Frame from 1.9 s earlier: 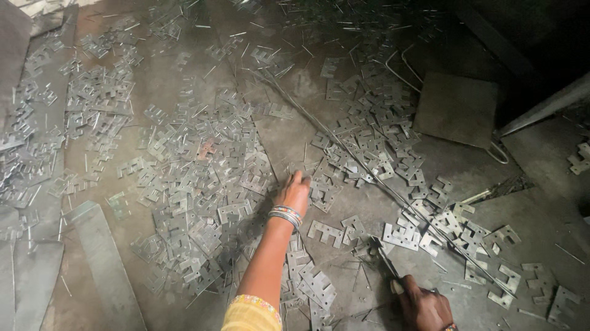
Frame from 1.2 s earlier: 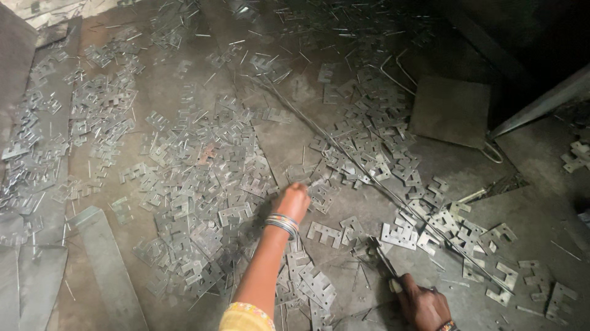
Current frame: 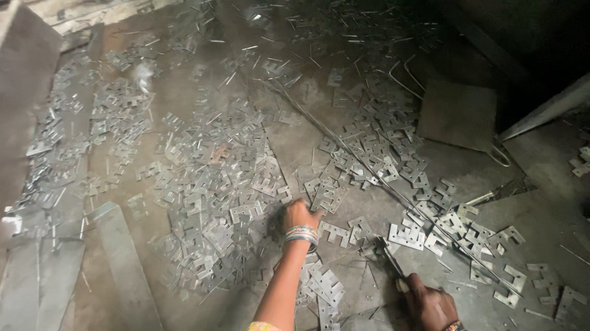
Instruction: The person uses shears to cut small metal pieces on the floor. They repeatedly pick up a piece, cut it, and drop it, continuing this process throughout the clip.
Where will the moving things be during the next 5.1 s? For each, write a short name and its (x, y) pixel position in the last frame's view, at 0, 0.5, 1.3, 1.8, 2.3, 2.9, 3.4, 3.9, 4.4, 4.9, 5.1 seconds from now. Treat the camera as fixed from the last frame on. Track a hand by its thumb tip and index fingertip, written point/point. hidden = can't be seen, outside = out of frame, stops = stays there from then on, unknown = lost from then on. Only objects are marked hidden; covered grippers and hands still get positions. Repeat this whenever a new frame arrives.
flat metal bar tool with holes: (395, 263) (393, 263) (392, 267) (392, 267) (391, 316) (377, 308) (367, 311) (377, 303) (366, 307) (371, 295) (369, 297)
notched metal hinge plate: (302, 200) (296, 261) hidden hidden hidden hidden hidden hidden hidden hidden hidden
interlocked metal hinge plates: hidden hidden (306, 181) (343, 294) (345, 281) (341, 282) (341, 285) (341, 285) (335, 287) (335, 281) (336, 286)
left hand: (321, 213)/(306, 209) (287, 249)/(283, 238) (321, 201)/(314, 181) (340, 286)/(333, 281) (333, 266)/(324, 272) (329, 264)/(322, 267) (329, 265)/(323, 270) (329, 266)/(321, 272) (331, 278)/(325, 281) stops
right hand: (407, 292)/(409, 282) (406, 291)/(410, 283) (405, 293)/(410, 286) (405, 293)/(410, 282) outside/(397, 319) outside/(391, 323) outside/(390, 315) outside/(396, 320) outside/(389, 317) (377, 328)/(379, 307) (379, 330)/(384, 317)

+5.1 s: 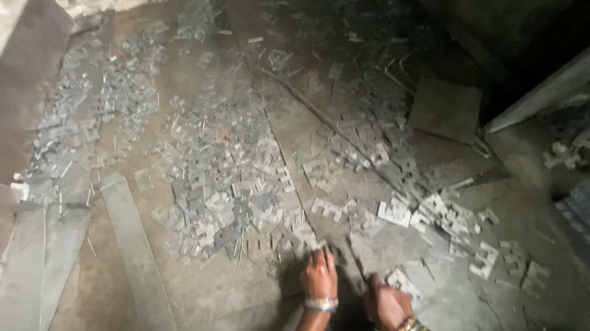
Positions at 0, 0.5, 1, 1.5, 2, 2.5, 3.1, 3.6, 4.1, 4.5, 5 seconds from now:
flat metal bar tool with holes: (360, 267) (354, 269) (361, 279) (370, 279) (363, 276) (369, 284) (365, 265) (360, 260) (358, 258) (366, 273) (376, 279)
interlocked metal hinge plates: (330, 253) (330, 254) (332, 259) (329, 257) (331, 256) (329, 255) (326, 259) (325, 250) (330, 259) (326, 263) (330, 266)
left hand: (327, 248)/(321, 253) (335, 257)/(325, 258) (324, 250)/(317, 254) (322, 244)/(315, 242) (321, 243)/(313, 244) (320, 239)/(312, 241) (319, 238)/(314, 242) (322, 253)/(318, 258) (333, 267)/(321, 262) (329, 270)/(323, 267) (332, 273)/(324, 267)
right hand: (368, 295)/(372, 285) (369, 294)/(371, 276) (385, 308)/(381, 293) (379, 295)/(381, 287) (380, 303)/(375, 283) (382, 310)/(379, 283) (377, 294)/(382, 277) (365, 293)/(368, 274) (371, 292)/(372, 271) (381, 306)/(383, 287) (377, 309)/(379, 298)

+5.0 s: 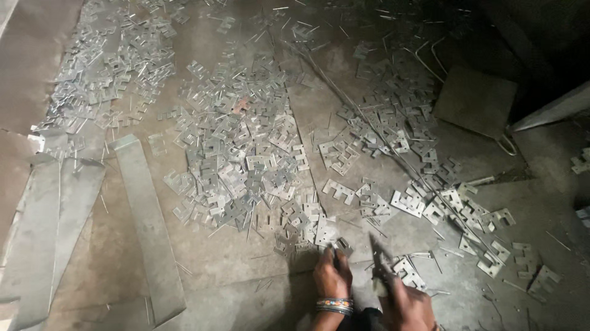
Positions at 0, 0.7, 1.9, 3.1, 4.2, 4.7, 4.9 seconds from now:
flat metal bar tool with holes: (383, 264) (377, 256) (379, 244) (381, 241) (380, 245) (372, 259) (369, 262)
interlocked metal hinge plates: hidden hidden hidden (333, 238) (342, 249) (342, 236) (343, 238)
left hand: (340, 254)/(331, 247) (340, 252)/(332, 246) (278, 225)/(261, 232) (328, 243)/(325, 240) (336, 234)/(328, 237) (335, 216)/(329, 223) (335, 215)/(329, 221)
right hand: (381, 292)/(384, 282) (387, 287)/(392, 287) (391, 268)/(390, 253) (398, 267)/(399, 255) (389, 266)/(395, 257) (384, 286)/(385, 272) (382, 287)/(384, 271)

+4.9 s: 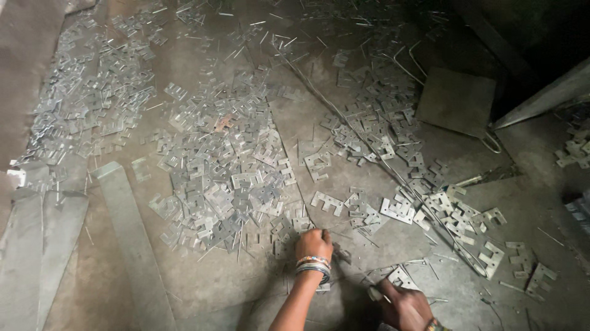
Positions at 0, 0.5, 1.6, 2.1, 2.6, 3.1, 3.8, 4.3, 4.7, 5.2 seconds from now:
flat metal bar tool with holes: (365, 276) (372, 279) (377, 274) (356, 275) (373, 275) (362, 275) (381, 253) (375, 248) stops
interlocked metal hinge plates: (337, 252) (338, 251) (335, 249) (331, 248) (333, 253) (331, 258) (300, 257) hidden hidden hidden
interlocked metal hinge plates: hidden hidden hidden hidden hidden hidden (318, 168) (313, 160) (304, 170) (314, 231)
left hand: (327, 229)/(322, 236) (327, 229)/(323, 236) (323, 225)/(322, 235) (323, 230)/(320, 240) (336, 261)/(329, 261) (339, 267)/(329, 262) (285, 251)/(267, 260) (333, 173)/(308, 163) (308, 176)/(308, 179) (317, 235)/(315, 229)
right hand: (380, 301)/(380, 284) (387, 303)/(386, 288) (383, 305)/(389, 279) (366, 300)/(372, 290) (370, 302)/(376, 276) (371, 307)/(376, 290) (390, 280)/(394, 269) (385, 272)/(392, 261) stops

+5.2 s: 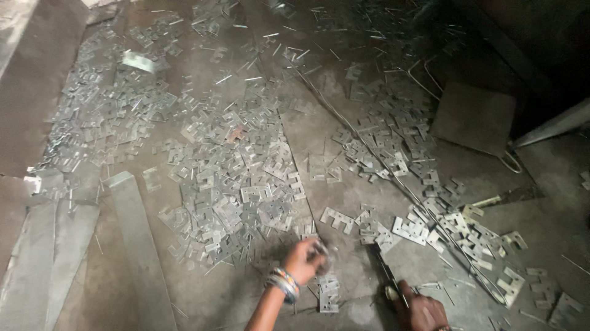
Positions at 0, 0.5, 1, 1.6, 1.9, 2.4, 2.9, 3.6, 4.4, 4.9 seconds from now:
flat metal bar tool with holes: (386, 270) (389, 273) (385, 285) (371, 295) (376, 299) (381, 292) (381, 290) (380, 283) (378, 288) (367, 288)
interlocked metal hinge plates: (322, 253) (350, 290) (352, 268) (344, 273) (344, 269) (341, 265) (338, 262) (333, 263) stops
left hand: (324, 257)/(323, 250) (345, 294)/(337, 285) (342, 259)/(333, 265) (338, 256)/(333, 257) (338, 259)/(334, 259) (341, 266)/(336, 261) (342, 277)/(338, 275) (339, 275)/(334, 275) stops
right hand: (397, 300)/(403, 282) (398, 299)/(403, 284) (400, 320)/(397, 295) (393, 324)/(392, 307) (390, 325)/(386, 297) (388, 320)/(391, 301) (385, 314)/(396, 299) (380, 316)/(382, 291) (381, 318)/(380, 303) (380, 321)/(383, 307)

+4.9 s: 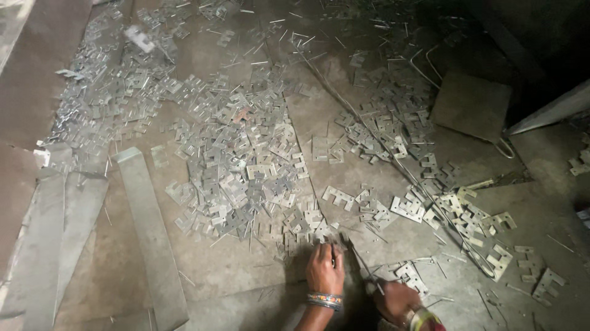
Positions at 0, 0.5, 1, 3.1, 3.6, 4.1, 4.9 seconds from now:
flat metal bar tool with holes: (363, 266) (376, 269) (362, 264) (378, 246) (379, 243) (381, 280) (378, 262)
interlocked metal hinge plates: hidden hidden hidden (299, 191) (335, 254) (347, 246) (340, 246)
left hand: (336, 247)/(331, 249) (334, 248)/(330, 252) (332, 246)/(328, 248) (312, 200)/(304, 191) (335, 246)/(323, 247) (339, 231)/(332, 241) (337, 231)/(332, 236)
right hand: (375, 296)/(378, 284) (381, 293)/(380, 267) (383, 293)/(388, 289) (393, 263)/(393, 253) (401, 263)/(401, 256) (388, 293)/(387, 277) (388, 298)/(387, 278)

